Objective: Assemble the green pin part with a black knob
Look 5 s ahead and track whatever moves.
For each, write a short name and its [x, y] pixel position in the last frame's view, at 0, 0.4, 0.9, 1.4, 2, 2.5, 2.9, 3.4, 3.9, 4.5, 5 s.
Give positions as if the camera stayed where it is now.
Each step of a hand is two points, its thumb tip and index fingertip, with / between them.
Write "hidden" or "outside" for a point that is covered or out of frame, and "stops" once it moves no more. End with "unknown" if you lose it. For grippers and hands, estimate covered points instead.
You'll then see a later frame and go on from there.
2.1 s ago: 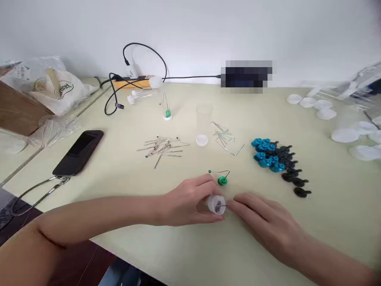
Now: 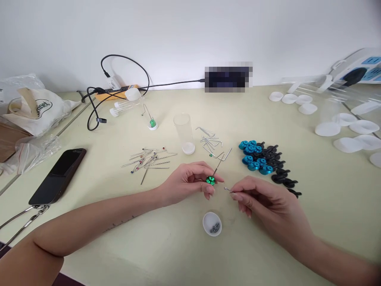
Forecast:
green pin part with bent metal rod: [210, 180] [213, 182] [213, 186] [213, 188] [212, 189] [208, 182] [209, 183] [208, 184] [206, 180] [207, 181] [208, 184]
silver hex key: [230, 189] [228, 189] [226, 191] [224, 194] [224, 196] [225, 190] [224, 192] [227, 192] [223, 187] stops
left hand: [216, 192]/[224, 182] [212, 181]/[221, 181] [216, 188]/[220, 187] [219, 195]/[219, 190] [220, 197]/[217, 194] [217, 188]/[213, 190] [218, 191]/[216, 189] [217, 191]/[216, 191] [215, 185]/[213, 185] [216, 186]/[214, 187] [217, 192]/[216, 189]
right hand: [235, 195]/[230, 196] [234, 194]/[231, 198] [233, 196]/[230, 202] [232, 198]/[228, 204] [230, 198]/[227, 205] [241, 197]/[233, 192] [243, 200]/[234, 195] [236, 199]/[225, 188] [239, 199]/[231, 191] [242, 197]/[228, 187] [242, 196]/[229, 189]

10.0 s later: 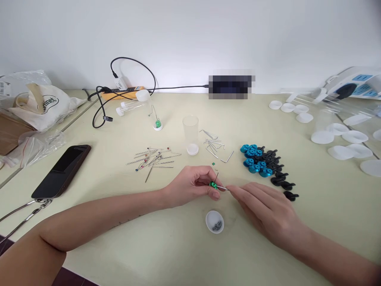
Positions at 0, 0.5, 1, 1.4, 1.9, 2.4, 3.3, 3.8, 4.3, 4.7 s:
green pin part with bent metal rod: [213, 184] [214, 186] [209, 172] [207, 173] [211, 175] [210, 176] [213, 180] stops
silver hex key: [224, 188] [225, 190] [226, 196] [225, 213] [227, 219] [231, 208] [238, 190] [235, 190] stops
pile of ball-tipped metal pins: [152, 159] [152, 159] [152, 159] [152, 159] [152, 159] [152, 159] [152, 159] [152, 159] [156, 158] [161, 162]
left hand: [222, 196]/[219, 188] [220, 196]/[218, 190] [212, 167]/[215, 169] [207, 163]/[218, 165] [218, 181]/[219, 179] [217, 187]/[215, 173] [217, 209]/[218, 173] [162, 165]/[164, 146] [157, 172]/[156, 149] [163, 167]/[163, 157]
right hand: [242, 197]/[231, 188] [240, 197]/[230, 191] [240, 193]/[234, 186] [235, 200]/[228, 196] [238, 204]/[216, 205] [236, 189]/[225, 184] [239, 179]/[232, 178] [237, 180]/[231, 183] stops

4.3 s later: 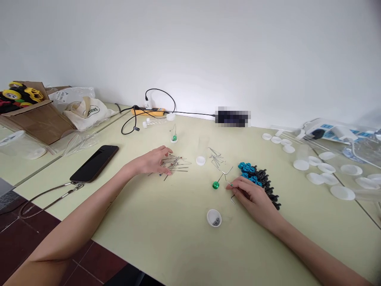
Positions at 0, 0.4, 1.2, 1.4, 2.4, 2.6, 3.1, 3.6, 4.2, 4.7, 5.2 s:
green pin part with bent metal rod: [215, 185] [215, 185] [215, 185] [215, 185] [215, 185] [215, 185] [216, 181] [212, 185] [210, 180] [205, 179] [211, 191]
clear plastic tube with white base: [202, 151] [202, 151] [202, 151] [202, 151] [194, 145] stops
left hand: [173, 173]/[172, 157] [178, 170]/[177, 163] [180, 162]/[175, 153] [179, 158]/[178, 155] [200, 152]/[195, 145] [195, 145]/[185, 137] [224, 187]/[216, 185] [211, 178]/[213, 184] [206, 173]/[213, 178] [205, 173]/[204, 179] [211, 193]/[218, 192]
right hand: [234, 189]/[229, 192] [233, 188]/[228, 192] [233, 189]/[229, 192] [235, 186]/[230, 188] [234, 188]/[228, 192] [238, 188]/[231, 191] [239, 186]/[233, 186] [228, 195]/[225, 192] [230, 195]/[230, 192] [231, 201]/[224, 195] [235, 197]/[229, 187]

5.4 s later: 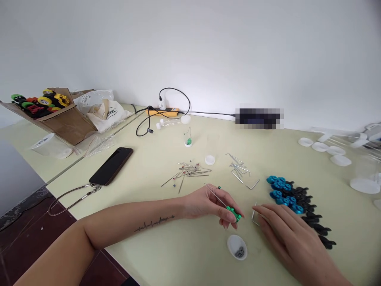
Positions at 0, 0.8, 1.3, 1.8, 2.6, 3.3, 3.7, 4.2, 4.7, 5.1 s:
green pin part with bent metal rod: [234, 214] [233, 205] [230, 200] [232, 194] [255, 213] [257, 221] [258, 224] [255, 218] stops
black knob with threaded stem: hidden [305, 197] [276, 221] [258, 230] [270, 220] [270, 232] [271, 233] [272, 227] stops
left hand: [236, 220]/[241, 217] [233, 202]/[234, 206] [232, 201]/[234, 201] [230, 192]/[235, 195] [259, 218]/[263, 210] [261, 226]/[263, 220] [262, 231]/[263, 223] [258, 224]/[259, 218] stops
right hand: [261, 224]/[256, 211] [310, 203]/[311, 199] [288, 227]/[288, 223] [268, 234]/[264, 236] [271, 225]/[258, 204] [266, 238]/[268, 227] [266, 238]/[269, 226] [277, 239]/[272, 222] stops

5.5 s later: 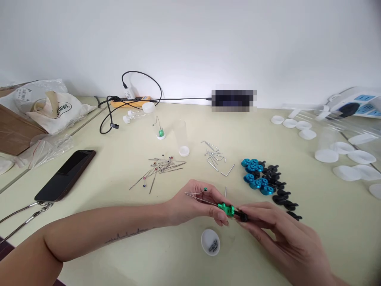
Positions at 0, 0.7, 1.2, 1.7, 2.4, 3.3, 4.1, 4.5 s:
right hand: [247, 225]/[242, 213] [247, 222]/[239, 210] [246, 222]/[241, 211] [247, 219]/[242, 212] [245, 223]/[237, 205] [247, 220]/[231, 209] [243, 223]/[234, 212] [242, 220]/[231, 216]

